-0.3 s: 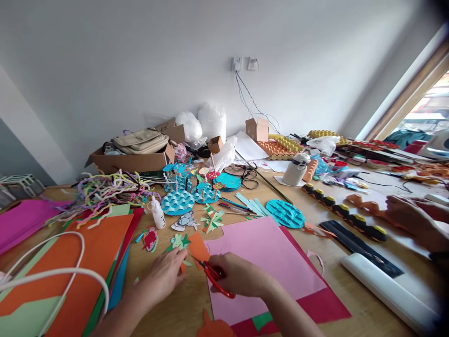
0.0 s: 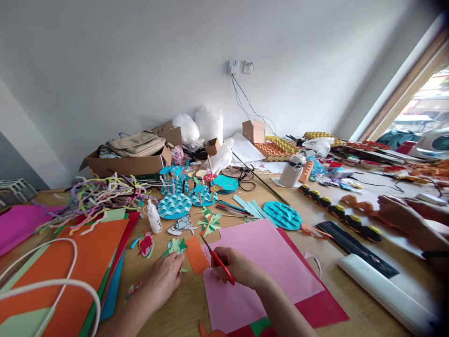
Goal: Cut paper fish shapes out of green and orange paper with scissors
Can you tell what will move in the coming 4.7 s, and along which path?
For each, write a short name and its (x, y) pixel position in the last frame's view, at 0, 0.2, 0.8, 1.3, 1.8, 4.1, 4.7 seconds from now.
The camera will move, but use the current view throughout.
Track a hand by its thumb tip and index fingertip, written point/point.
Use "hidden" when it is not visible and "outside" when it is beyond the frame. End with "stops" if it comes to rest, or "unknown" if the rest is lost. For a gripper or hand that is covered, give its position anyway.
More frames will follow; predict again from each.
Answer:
red-handled scissors: (218, 261) (225, 253) (234, 240) (210, 246) (175, 259) (216, 288) (225, 222)
orange paper fish: (212, 332) (212, 332) (212, 332) (212, 332) (212, 332) hidden (204, 232)
bunch of small paper scraps: (182, 270) (184, 261) (190, 236) (187, 247) (132, 216) hidden hidden
left hand: (173, 271)/(184, 270) (171, 265)/(180, 272) (198, 234)/(197, 230) (186, 245)/(185, 245) (131, 218)/(130, 216) (164, 250)/(170, 258) (203, 231)/(196, 238)
right hand: (216, 273)/(217, 268) (219, 264)/(222, 262) (225, 242)/(230, 246) (205, 253)/(209, 250) (172, 249)/(175, 252) (208, 283)/(212, 280) (209, 222)/(216, 219)

